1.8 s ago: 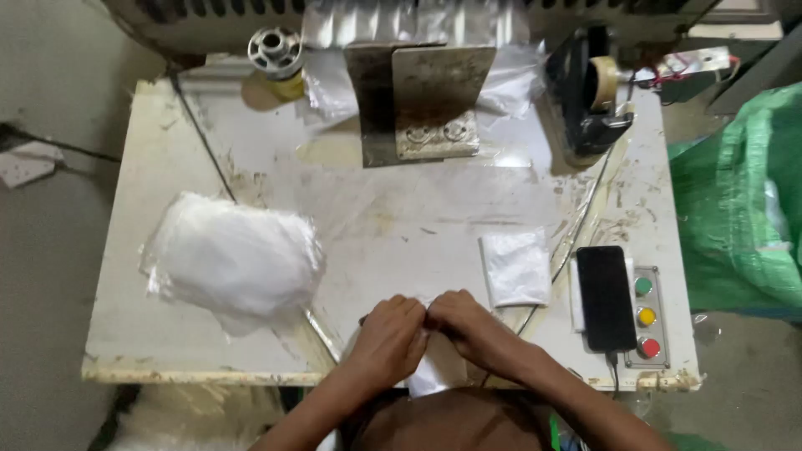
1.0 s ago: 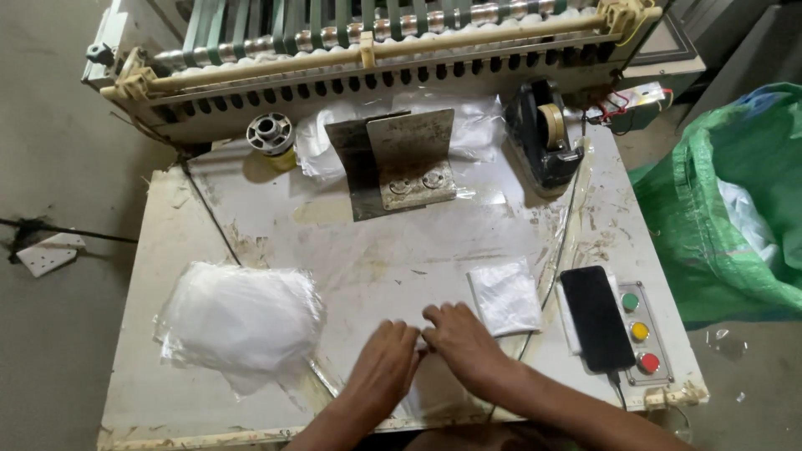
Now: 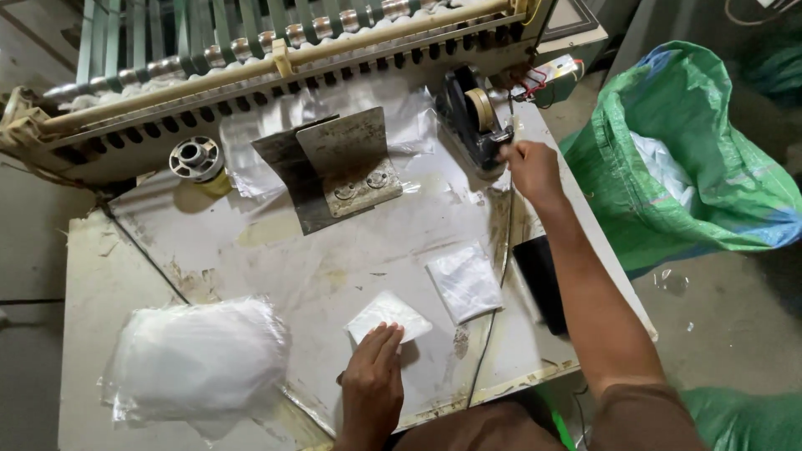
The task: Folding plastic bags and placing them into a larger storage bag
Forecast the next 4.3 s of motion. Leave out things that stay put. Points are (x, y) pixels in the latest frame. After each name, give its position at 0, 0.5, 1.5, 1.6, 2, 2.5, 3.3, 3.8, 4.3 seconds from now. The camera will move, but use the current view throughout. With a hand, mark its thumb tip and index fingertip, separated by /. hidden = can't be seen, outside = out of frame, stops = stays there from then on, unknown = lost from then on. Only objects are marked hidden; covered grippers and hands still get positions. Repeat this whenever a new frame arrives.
folded plastic bag packet: (388, 321) (412, 314) (487, 281) (600, 187) hidden hidden hidden hidden hidden
folded plastic bag packet: (464, 282) (464, 282) (491, 286) (602, 192) hidden hidden hidden hidden hidden
stack of clear plastic bags: hidden hidden hidden hidden (413, 125) (404, 120) (395, 98) (454, 104) (527, 222)
stack of clear plastic bags: hidden hidden hidden hidden (254, 167) (254, 167) (254, 167) (410, 109) (423, 169)
left hand: (395, 350)/(400, 328) (433, 340)/(437, 320) (447, 300)/(442, 267) (429, 293)/(426, 261) (377, 291)/(377, 280) (379, 292)/(379, 280) (379, 290)/(383, 284) (383, 297)/(389, 295) (505, 223)/(501, 231)
right hand: (504, 146)/(501, 161) (447, 336)/(452, 331) (516, 278)/(508, 283) (624, 212)/(616, 201) (714, 156)/(727, 142) (412, 150)/(437, 154) (393, 136)/(376, 104) (447, 114)/(451, 111) (526, 226)/(530, 218)

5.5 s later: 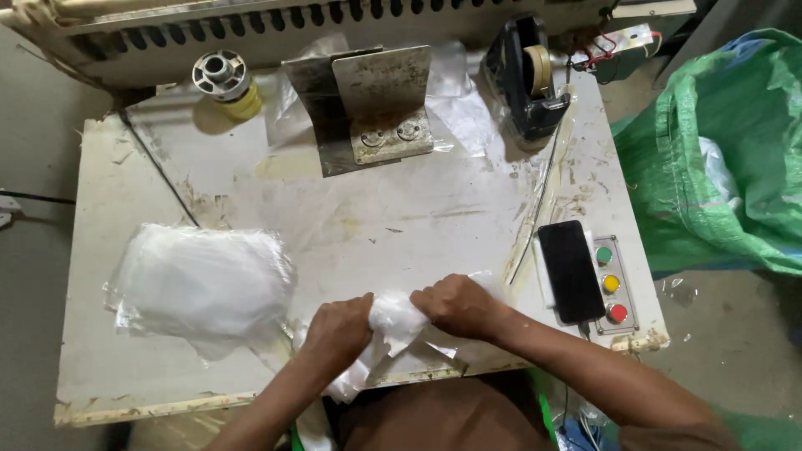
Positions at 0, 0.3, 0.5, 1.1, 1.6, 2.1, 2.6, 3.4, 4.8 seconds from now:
stack of clear plastic bags: (360, 351) (358, 327) (295, 279) (347, 303) (355, 273) (374, 283) (411, 397) (382, 358) (413, 277)
stack of clear plastic bags: (457, 307) (472, 309) (488, 263) (465, 252) (460, 240) (472, 246) stops
left hand: (369, 318)/(367, 320) (360, 306)/(365, 302) (285, 265)/(285, 270) (327, 298)/(341, 293) (342, 278)/(347, 264) (368, 276)/(358, 265) (382, 417)/(403, 401) (394, 369)/(388, 371) (259, 324)/(259, 322)
right hand: (418, 305)/(427, 310) (426, 287)/(432, 288) (476, 233)/(485, 232) (474, 138)/(474, 134) (483, 263)/(484, 244) (389, 260)/(400, 262) (456, 421)/(434, 411) (436, 343)/(403, 358) (440, 284)/(440, 267)

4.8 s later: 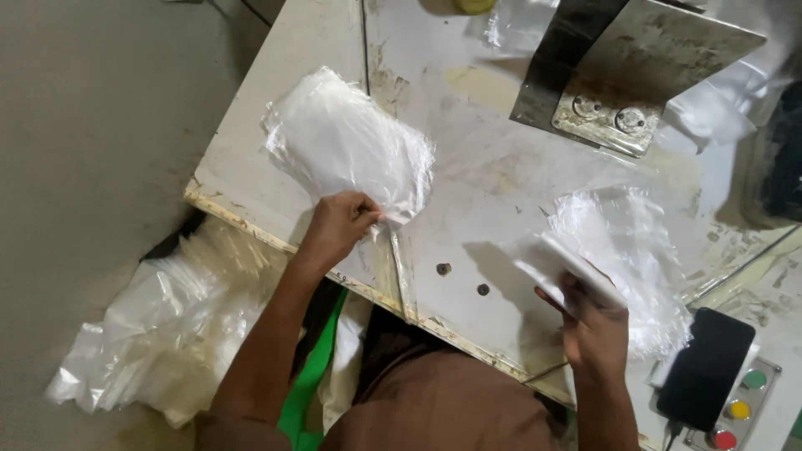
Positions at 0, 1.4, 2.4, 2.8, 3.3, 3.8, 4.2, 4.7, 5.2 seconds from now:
stack of clear plastic bags: (570, 272) (499, 226) (478, 283) (478, 296) (472, 333) (477, 335) (497, 275) (483, 255) (495, 261)
left hand: (381, 216)/(380, 214) (558, 325)/(583, 323) (499, 293)/(507, 249) (494, 298)/(481, 239) (508, 304)/(500, 297) (502, 315)/(509, 293) (531, 283)/(552, 274) (497, 300)/(523, 283) (515, 301)/(540, 286)
right hand: (564, 287)/(574, 271) (542, 300)/(549, 304) (476, 312)/(501, 264) (517, 302)/(534, 269) (509, 301)/(517, 303) (523, 326)/(515, 304) (653, 258)/(720, 187) outside outside

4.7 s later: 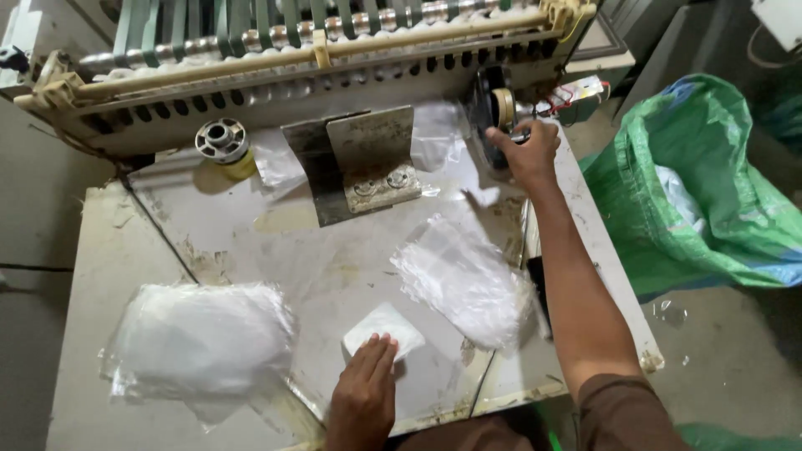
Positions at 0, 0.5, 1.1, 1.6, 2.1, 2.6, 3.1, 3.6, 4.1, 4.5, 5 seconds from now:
stack of clear plastic bags: (383, 333) (393, 329) (422, 325) (422, 356) stops
stack of clear plastic bags: (461, 281) (461, 281) (461, 281) (459, 275) (471, 287) (426, 298) (424, 305) outside (423, 444) (408, 393) (387, 361)
left hand: (387, 369)/(395, 343) (397, 361)/(405, 335) (440, 346)/(443, 335) (415, 314)/(414, 301) (430, 301)/(413, 295) (409, 298)/(418, 300) (412, 308)/(413, 299) outside (370, 444)/(390, 442) (384, 383)/(372, 365) (342, 373)/(322, 343)
right hand: (492, 131)/(515, 135) (521, 142)/(520, 154) (457, 359)/(460, 353) (473, 269)/(493, 237) (495, 279)/(491, 269) (483, 245)/(487, 233) (426, 297)/(429, 295) outside/(429, 446) (430, 433)/(406, 430) (411, 393)/(408, 388) (389, 379)/(384, 343)

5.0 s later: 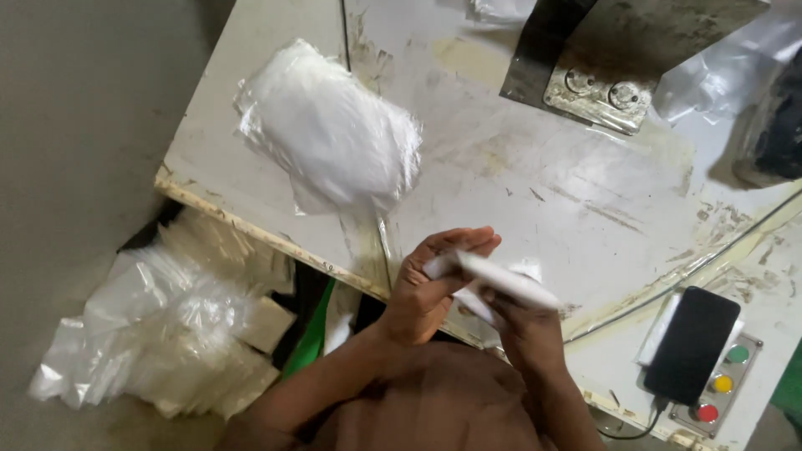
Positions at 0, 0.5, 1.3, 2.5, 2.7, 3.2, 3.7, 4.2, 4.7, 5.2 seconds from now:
stack of clear plastic bags: (495, 283) (559, 239) (582, 287) (515, 258) (524, 257) (525, 256) (504, 318) (508, 338) (549, 305) (545, 257)
left hand: (464, 272)/(465, 232) (361, 189)/(359, 198) (490, 280)/(520, 230) (512, 282)/(509, 231) (516, 282)/(519, 233) (498, 265)/(509, 224) (497, 289)/(503, 271) (510, 302)/(502, 295) (531, 274)/(539, 277) (503, 277)/(531, 270)
right hand: (483, 299)/(495, 262) (547, 255)/(548, 231) (575, 292)/(556, 277) (566, 255)/(560, 244) (530, 273)/(551, 235) (528, 269)/(558, 230) (519, 285)/(520, 268) (514, 308)/(515, 309) (585, 277)/(592, 252) outside

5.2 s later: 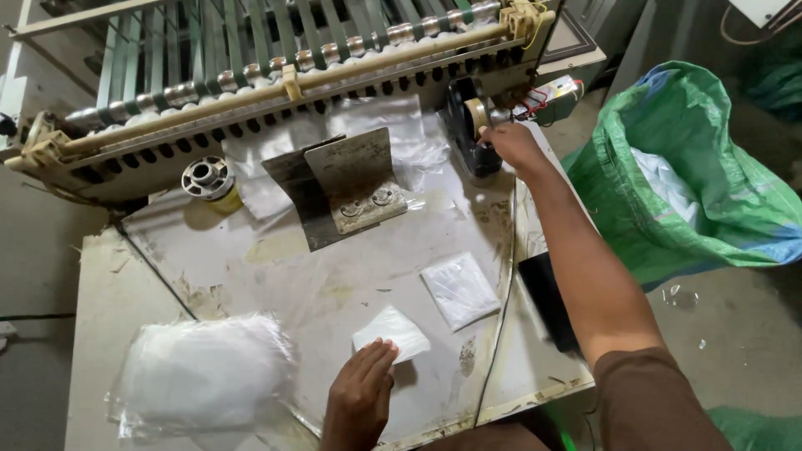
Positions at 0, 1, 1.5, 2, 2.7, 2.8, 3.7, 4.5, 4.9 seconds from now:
stack of clear plastic bags: (460, 291) (460, 291) (461, 285) (759, 143) hidden hidden hidden hidden hidden
stack of clear plastic bags: (391, 336) (429, 327) (458, 292) (754, 147) hidden hidden hidden hidden hidden
bunch of clear plastic bags: (420, 144) (420, 144) (420, 144) (420, 144) (420, 144) (420, 144) (409, 128) (478, 213) (438, 312)
left hand: (385, 370)/(396, 350) (447, 355)/(453, 341) (453, 293)/(433, 257) (464, 317)/(465, 294) (427, 379)/(435, 365) (403, 323)/(405, 315) (402, 312)/(405, 306) (473, 227)/(488, 235) (446, 326)/(449, 323)
right hand: (483, 125)/(478, 144) (467, 356)/(470, 351) (463, 307)/(490, 261) (729, 180)/(749, 166) (436, 156)/(436, 174) (431, 142)/(419, 161) (392, 129)/(395, 132) (502, 236)/(501, 229) (527, 347)/(517, 309)

